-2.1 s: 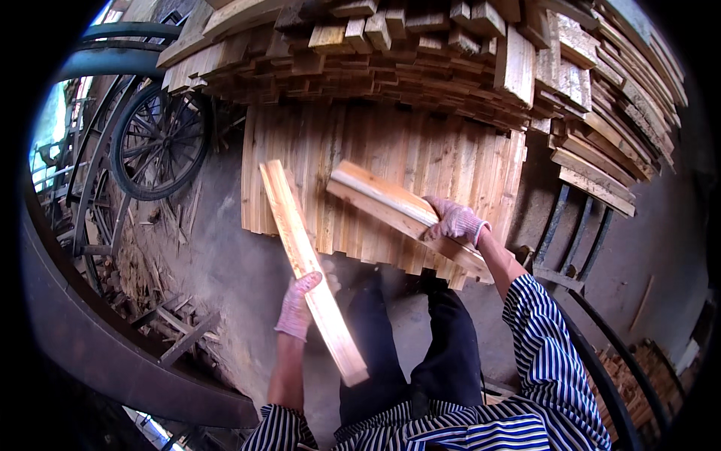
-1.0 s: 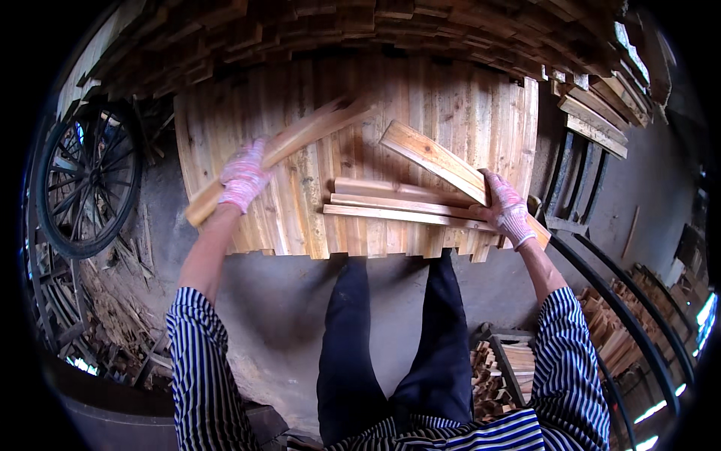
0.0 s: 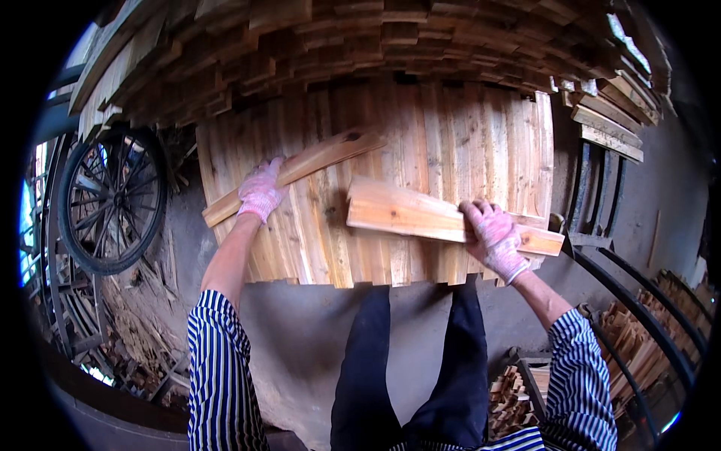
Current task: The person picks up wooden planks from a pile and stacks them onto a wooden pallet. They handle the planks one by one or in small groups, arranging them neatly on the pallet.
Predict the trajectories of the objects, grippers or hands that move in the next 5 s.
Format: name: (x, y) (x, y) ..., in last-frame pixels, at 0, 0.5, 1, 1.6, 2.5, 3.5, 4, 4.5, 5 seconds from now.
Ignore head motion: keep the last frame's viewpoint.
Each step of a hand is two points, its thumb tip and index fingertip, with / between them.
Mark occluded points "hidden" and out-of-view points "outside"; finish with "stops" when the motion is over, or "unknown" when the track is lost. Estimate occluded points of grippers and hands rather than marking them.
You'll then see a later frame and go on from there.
long pale wooden plank: (293, 169) (279, 131) (285, 124) (277, 119) stops
pair of reddish wooden planks: (451, 222) (473, 116) (462, 110) (473, 111) stops
small stack of tan wooden planks: (448, 222) (448, 222) (448, 222) (455, 227) (300, 258) hidden hidden hidden hidden
small bunch of pale wooden planks: hidden hidden hidden hidden hidden (622, 146) (629, 153) (631, 173) (627, 172)
small bunch of yellowish wooden planks: hidden hidden hidden hidden hidden (598, 128) (598, 128) (597, 135) (606, 162)
left hand: (283, 186)/(279, 157) (267, 148)/(265, 118) (272, 147)/(254, 117) (424, 229)/(434, 207) (262, 277)/(259, 251) (571, 107)/(548, 115) (602, 168)/(590, 148) (581, 106)/(571, 111) (598, 185)/(584, 171)
right hand: (469, 229)/(464, 205) (480, 114)/(480, 95) (475, 118)/(475, 86) (496, 247)/(489, 221) (313, 267)/(311, 261) (587, 199)/(594, 194) (613, 144)/(600, 149) (620, 178)/(612, 177) (612, 178)/(606, 176)

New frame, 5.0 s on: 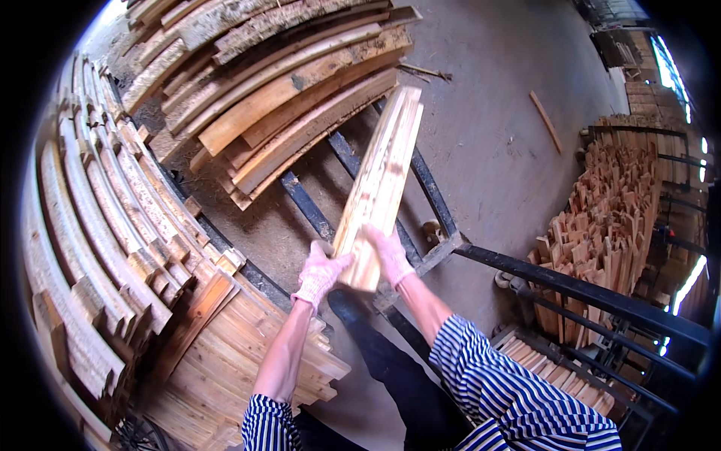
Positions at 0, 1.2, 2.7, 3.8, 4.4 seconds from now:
small stack of tan wooden planks: hidden outside outside (211, 442) (220, 433)
small bunch of pale wooden planks: (385, 189) outside (250, 443) (291, 389) (294, 381)
small bunch of yellowish wooden planks: (367, 184) (294, 450) outside (195, 414) (197, 412)
left hand: (350, 253)/(329, 245) outside outside/(191, 449) (219, 440)/(207, 428) (194, 425)/(181, 412)
right hand: (363, 228)/(365, 216) outside (268, 448)/(242, 437) (285, 402)/(270, 395) (283, 397)/(270, 392)

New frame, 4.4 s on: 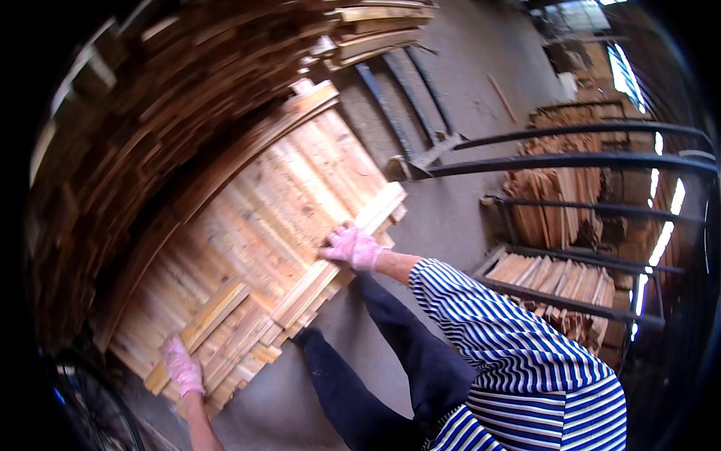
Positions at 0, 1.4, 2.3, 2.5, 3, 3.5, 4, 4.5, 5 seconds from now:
small bunch of pale wooden planks: (340, 254) (321, 288) stops
small bunch of yellowish wooden planks: (198, 335) hidden hidden hidden (185, 348) stops
bundle of several wooden planks: (397, 15) (397, 15) (449, 64) (460, 63) (491, 79) (408, 103) (425, 133) (336, 165) (344, 151)
left hand: (191, 357)/(174, 334) (333, 43)/(307, 54) (433, 93)/(405, 105) (445, 90)/(419, 107) (501, 127)/(477, 141) (381, 105)/(384, 119) (439, 171)/(395, 181) (357, 214)/(309, 225) (385, 129)/(356, 121)
right hand: (339, 255)/(323, 253) (378, 68)/(376, 74) (428, 105)/(418, 112) (441, 105)/(436, 117) (502, 118)/(486, 128) (375, 105)/(371, 119) (429, 160)/(410, 159) (357, 185)/(353, 153) (386, 127)/(395, 125)

